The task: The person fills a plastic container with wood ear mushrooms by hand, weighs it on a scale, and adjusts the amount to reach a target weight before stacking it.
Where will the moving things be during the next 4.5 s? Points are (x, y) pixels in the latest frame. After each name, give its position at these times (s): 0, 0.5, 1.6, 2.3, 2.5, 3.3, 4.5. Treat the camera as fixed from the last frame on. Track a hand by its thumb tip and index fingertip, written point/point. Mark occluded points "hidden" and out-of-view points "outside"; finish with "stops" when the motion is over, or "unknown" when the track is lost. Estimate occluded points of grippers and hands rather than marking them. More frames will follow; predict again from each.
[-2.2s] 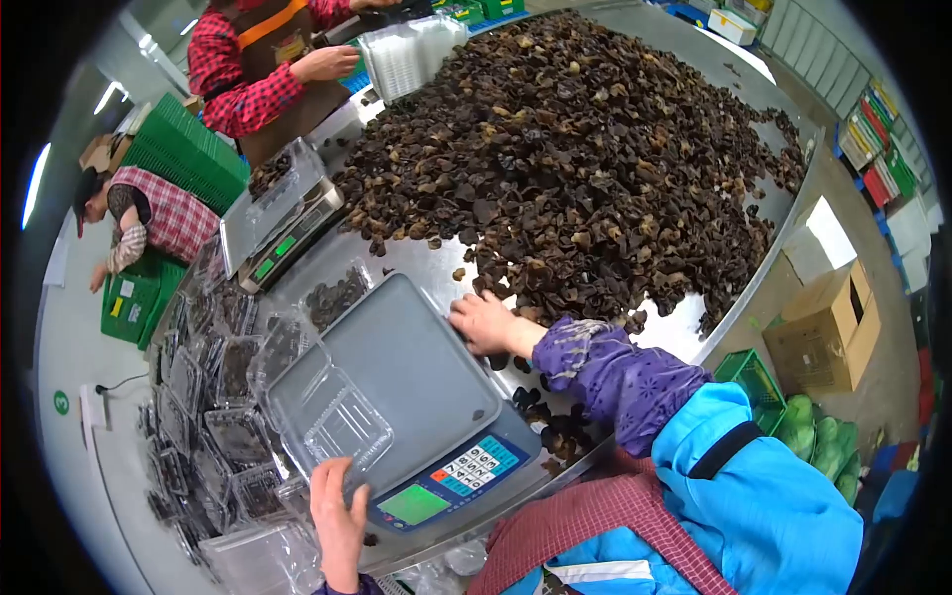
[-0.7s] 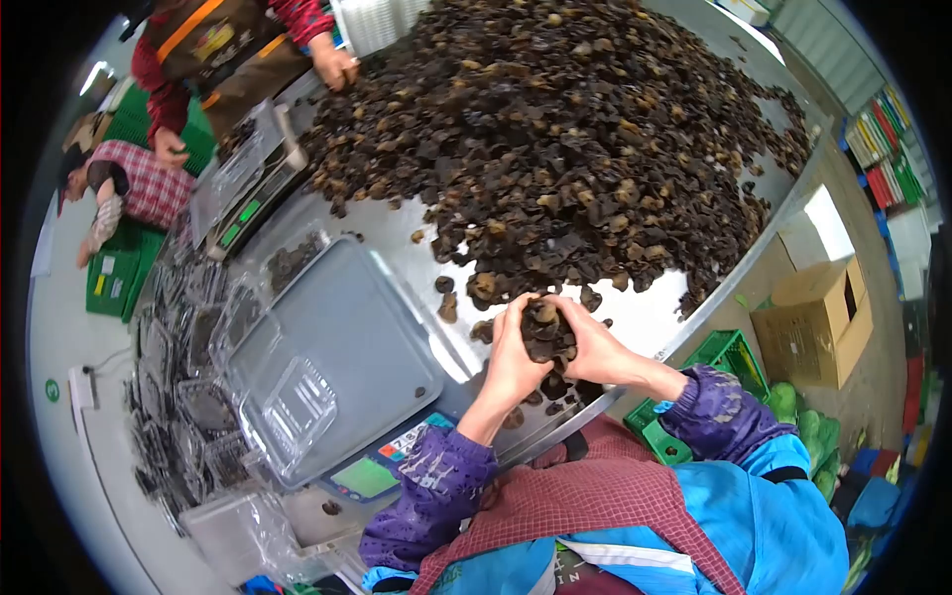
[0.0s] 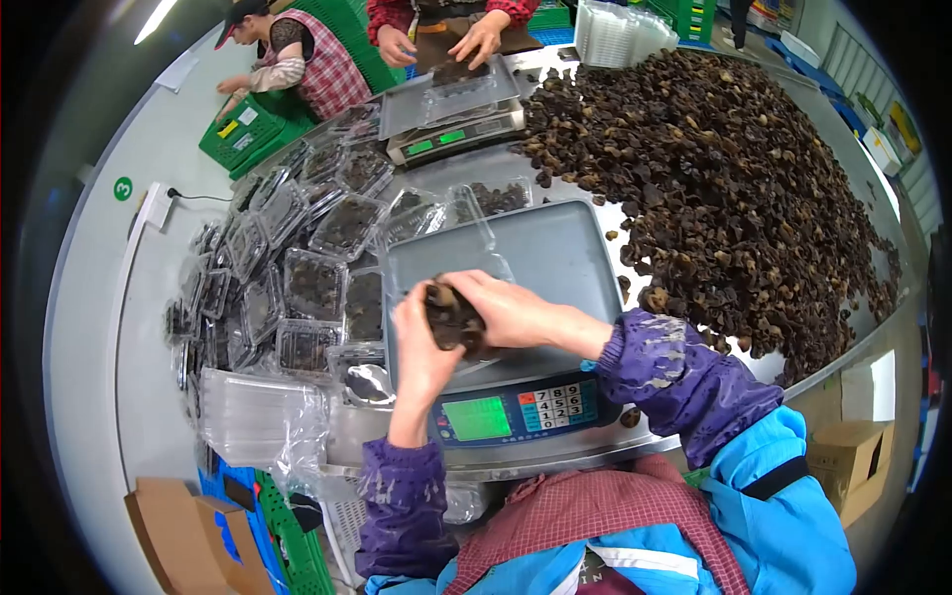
clear plastic clamshell container: (451, 275) (523, 288) (519, 292) (519, 292) (519, 292) (519, 292) (516, 322)
handful of wood ear mushrooms: (454, 317) (525, 310) (525, 310) (525, 310) (525, 310) (525, 310) (512, 320)
left hand: (465, 342)/(430, 282) (490, 346)/(488, 279) (400, 357)/(381, 322) (418, 332)/(409, 298) (418, 334)/(412, 302) (444, 267)/(415, 233) (451, 371)/(469, 327)
right hand: (482, 334)/(450, 280) (615, 290)/(599, 238) (615, 303)/(606, 289) (614, 313)/(602, 292) (608, 318)/(599, 285) (610, 297)/(607, 284) (591, 348)/(590, 333)

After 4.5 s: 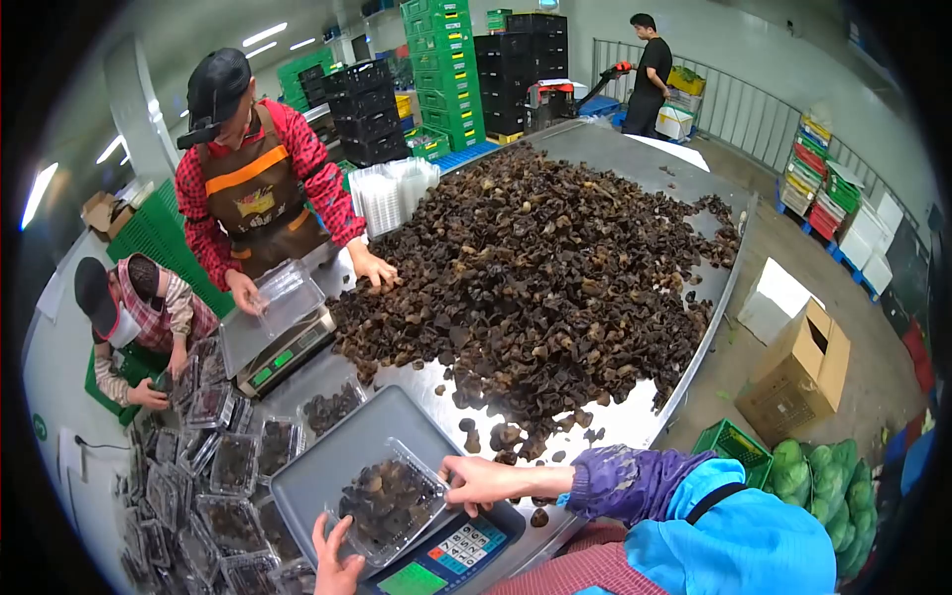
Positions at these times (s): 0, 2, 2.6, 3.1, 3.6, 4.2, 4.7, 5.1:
clear plastic clamshell container: hidden hidden hidden (345, 506) (385, 469) stops
handful of wood ear mushrooms: hidden hidden hidden hidden hidden (562, 412) (478, 447) (339, 527)

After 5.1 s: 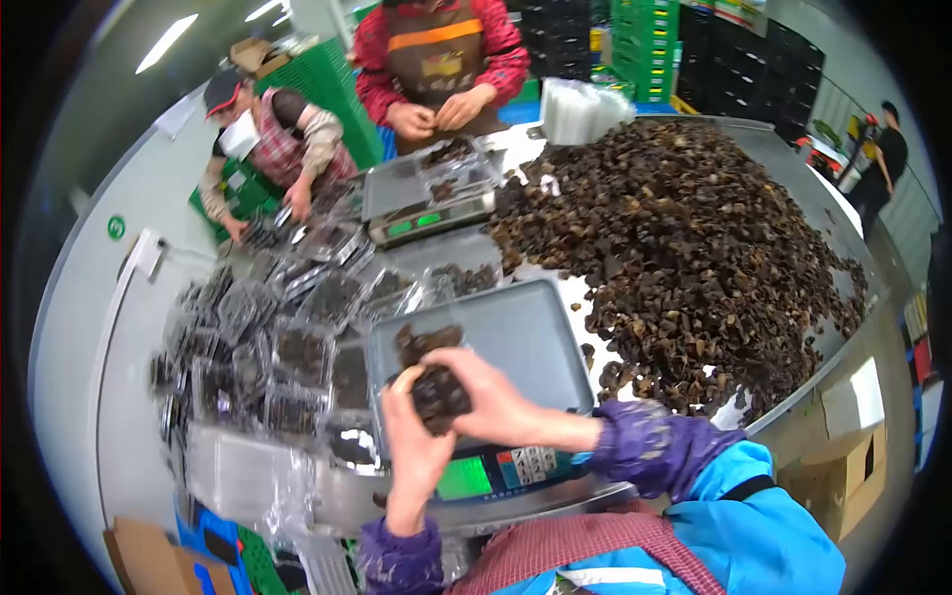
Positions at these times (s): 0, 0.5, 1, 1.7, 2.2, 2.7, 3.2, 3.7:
clear plastic clamshell container: (424, 364) (424, 364) (424, 364) (424, 364) (424, 364) (424, 364) (424, 364) (509, 382)
handful of wood ear mushrooms: (439, 393) (502, 373) (516, 367) (515, 381) stops
left hand: (447, 421)/(417, 371) (508, 417)/(500, 371) (522, 401)/(520, 355) (428, 417)/(417, 376) (411, 424)/(398, 392) (427, 419)/(419, 388) (434, 335)/(410, 304) (440, 366)/(462, 367)
right hand: (448, 415)/(430, 358) (527, 406)/(511, 372) (530, 394)/(520, 369) (670, 392)/(664, 373) (657, 342)/(660, 334) (550, 348)/(556, 333) (638, 350)/(635, 330) (589, 375)/(581, 389)

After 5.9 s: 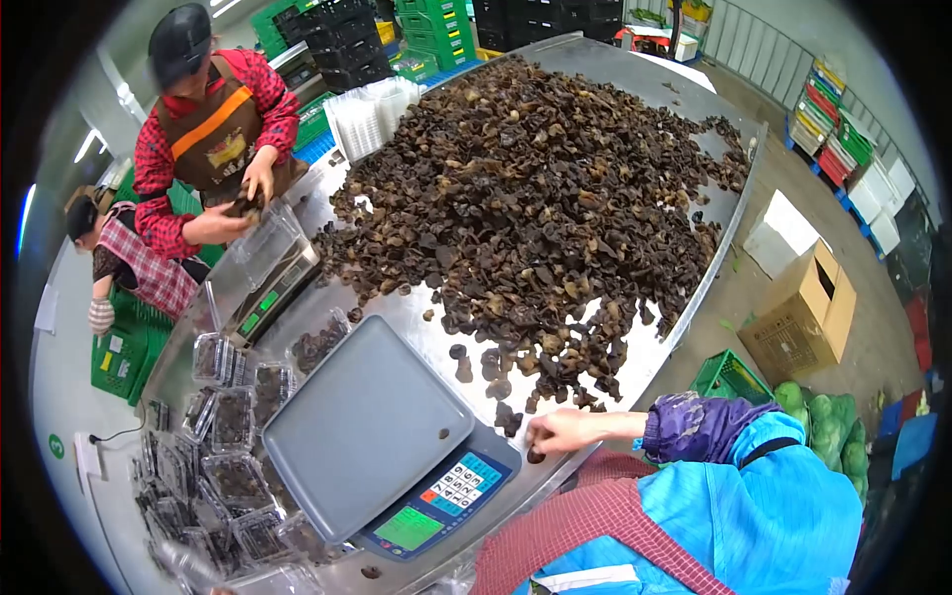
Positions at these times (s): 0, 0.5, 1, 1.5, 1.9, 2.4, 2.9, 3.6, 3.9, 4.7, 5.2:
clear plastic clamshell container: (196, 568) (339, 436) (336, 448) stops
handful of wood ear mushrooms: hidden hidden hidden (567, 340) (557, 352) (363, 408) (364, 451) stops
small clump of wood ear mushrooms: hidden hidden hidden hidden hidden hidden (372, 389) (478, 368) hidden hidden hidden
left hand: (224, 594)/(216, 591) (411, 489)/(402, 469) (541, 410)/(501, 370) (568, 365)/(538, 301) (555, 367)/(541, 316) (368, 437)/(316, 393) (351, 507)/(313, 476) (337, 455)/(332, 457) (326, 460)/(324, 461) (327, 469)/(321, 462) (318, 475)/(305, 459)
right hand: (536, 452)/(527, 440) (557, 233)/(559, 216) (557, 371)/(532, 345) (593, 351)/(578, 295) (579, 367)/(557, 318) (392, 427)/(336, 389) (379, 415)/(346, 390) (492, 380)/(470, 355) (384, 427)/(376, 419) (414, 431)/(433, 425) (600, 346)/(598, 339)

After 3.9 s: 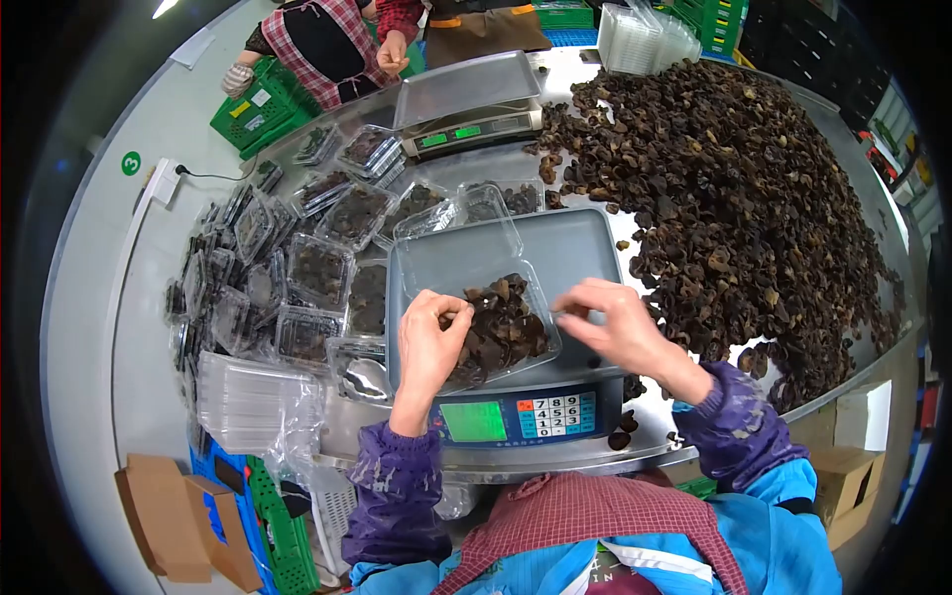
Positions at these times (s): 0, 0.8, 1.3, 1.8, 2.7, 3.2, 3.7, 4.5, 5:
left hand: (467, 312)/(462, 311) (466, 322)/(466, 311) (444, 321)/(443, 297) (416, 347)/(401, 306) (441, 354)/(424, 312) (436, 346)/(425, 314) (444, 287)/(434, 254) (397, 367)/(382, 331) (495, 380)/(493, 350)
right hand: (566, 320)/(561, 308) (603, 345)/(614, 351) (744, 383)/(747, 376) (761, 320)/(765, 316) (738, 285)/(741, 282) (712, 289)/(714, 285) (776, 480)/(785, 471) (702, 419)/(705, 373) (717, 377)/(716, 375)

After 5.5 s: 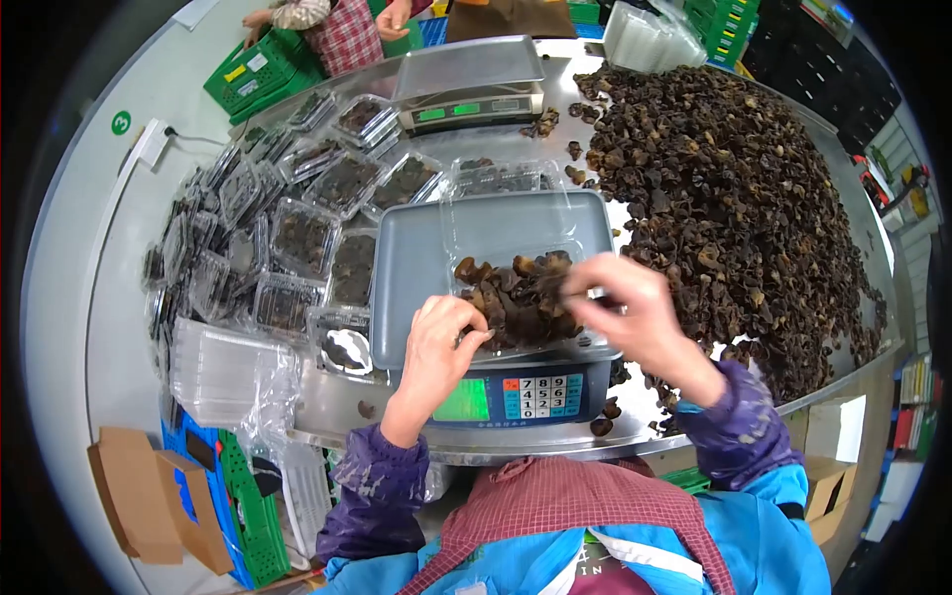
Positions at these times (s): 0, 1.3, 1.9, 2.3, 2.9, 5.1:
clear plastic clamshell container: (518, 280) (514, 278) (514, 278) (519, 280) (529, 306) hidden
left hand: (485, 337)/(479, 330) (376, 342)/(378, 349) (405, 311)/(400, 305) (443, 210)/(441, 201) (458, 361)/(465, 304) unknown
right hand: (575, 300)/(573, 289) (696, 320)/(698, 316) (582, 280)/(576, 260) (579, 310)/(566, 276) (597, 326)/(585, 301) unknown

